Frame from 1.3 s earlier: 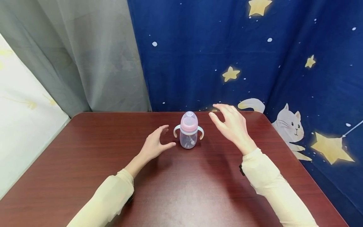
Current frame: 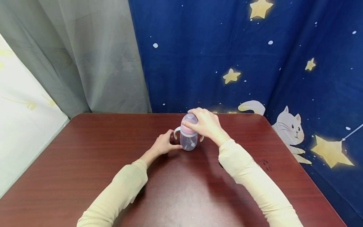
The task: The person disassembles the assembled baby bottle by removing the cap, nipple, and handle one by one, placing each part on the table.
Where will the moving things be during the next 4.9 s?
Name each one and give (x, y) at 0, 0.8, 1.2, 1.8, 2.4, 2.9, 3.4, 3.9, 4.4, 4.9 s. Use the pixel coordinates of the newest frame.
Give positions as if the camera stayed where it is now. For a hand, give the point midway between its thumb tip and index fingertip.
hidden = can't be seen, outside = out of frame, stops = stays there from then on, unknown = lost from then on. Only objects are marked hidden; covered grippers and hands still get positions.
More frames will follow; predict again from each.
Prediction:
clear baby bottle with handles: (188, 141) (189, 141) (188, 142) (185, 140) (184, 141) (183, 143) (181, 143) (180, 146) (180, 146) (181, 150)
translucent dome cap: (190, 120) (189, 121) (190, 123) (191, 121) (196, 121) (201, 123) (203, 125) (205, 131) (207, 133) (208, 142)
nipple with pink screw ring: (189, 129) (188, 130) (188, 131) (189, 129) (191, 129) (194, 130) (194, 132) (195, 136) (197, 138) (199, 145)
left hand: (175, 143) (175, 143) (176, 143) (175, 141) (179, 140) (181, 141) (181, 143) (179, 146) (177, 148) (178, 151)
right hand: (182, 118) (182, 119) (182, 122) (184, 121) (190, 122) (195, 124) (198, 127) (200, 133) (201, 137) (196, 145)

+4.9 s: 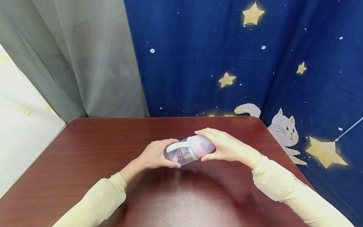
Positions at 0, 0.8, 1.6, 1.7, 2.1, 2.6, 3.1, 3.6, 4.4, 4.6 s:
clear baby bottle with handles: (179, 153) (181, 156) (182, 157) (181, 157) (181, 157) (179, 158) (179, 162) (175, 161) (168, 156) (168, 157)
translucent dome cap: (206, 144) (209, 149) (212, 150) (212, 150) (211, 149) (209, 150) (209, 157) (214, 155) (229, 142) (233, 139)
nipple with pink screw ring: (197, 147) (200, 151) (201, 152) (201, 152) (200, 151) (199, 153) (199, 158) (196, 156) (189, 150) (189, 149)
left hand: (176, 154) (179, 159) (179, 159) (179, 159) (178, 159) (177, 161) (177, 164) (173, 163) (166, 158) (167, 158)
right hand: (195, 147) (198, 152) (201, 153) (200, 154) (199, 152) (198, 154) (196, 159) (204, 156) (218, 144) (222, 141)

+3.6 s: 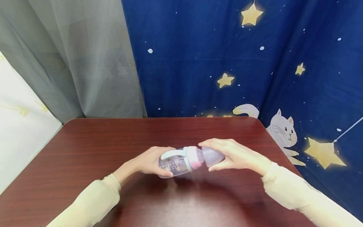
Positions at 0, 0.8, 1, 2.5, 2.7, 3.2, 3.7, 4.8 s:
clear baby bottle with handles: (174, 163) (167, 158) (167, 158) (164, 156) (164, 156) (163, 157) (163, 157) hidden
translucent dome cap: (213, 156) (228, 144) (232, 141) (244, 138) (243, 139) (241, 142) (240, 144) (241, 151)
nipple with pink screw ring: (195, 157) (188, 151) (188, 151) (183, 147) (182, 147) (181, 147) (181, 147) hidden
left hand: (171, 165) (165, 160) (165, 160) (162, 158) stops
right hand: (203, 158) (217, 145) (221, 142) (238, 139) (237, 140) (235, 144) (235, 145) (237, 152)

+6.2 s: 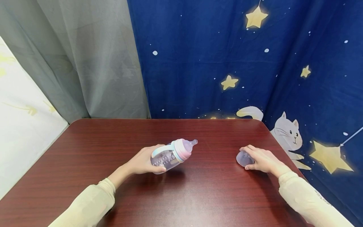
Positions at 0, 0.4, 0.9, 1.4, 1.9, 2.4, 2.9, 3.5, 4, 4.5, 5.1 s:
right hand: (240, 160) (240, 161) (239, 161) (239, 161) (239, 160) (236, 151) (228, 146) (217, 143) (207, 144) (194, 151) (186, 153)

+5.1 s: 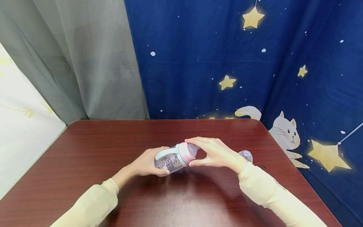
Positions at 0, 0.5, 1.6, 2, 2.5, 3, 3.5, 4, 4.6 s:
clear baby bottle with handles: (169, 161) (170, 161) (171, 163) (172, 164) stops
nipple with pink screw ring: (188, 152) (189, 153) (191, 156) (192, 157) (192, 158) (194, 158) stops
left hand: (167, 162) (168, 163) (169, 165) (170, 165) (170, 166) stops
right hand: (184, 153) (183, 154) (185, 157) (186, 159) (188, 161) (188, 159) (188, 162) (189, 164) (188, 160)

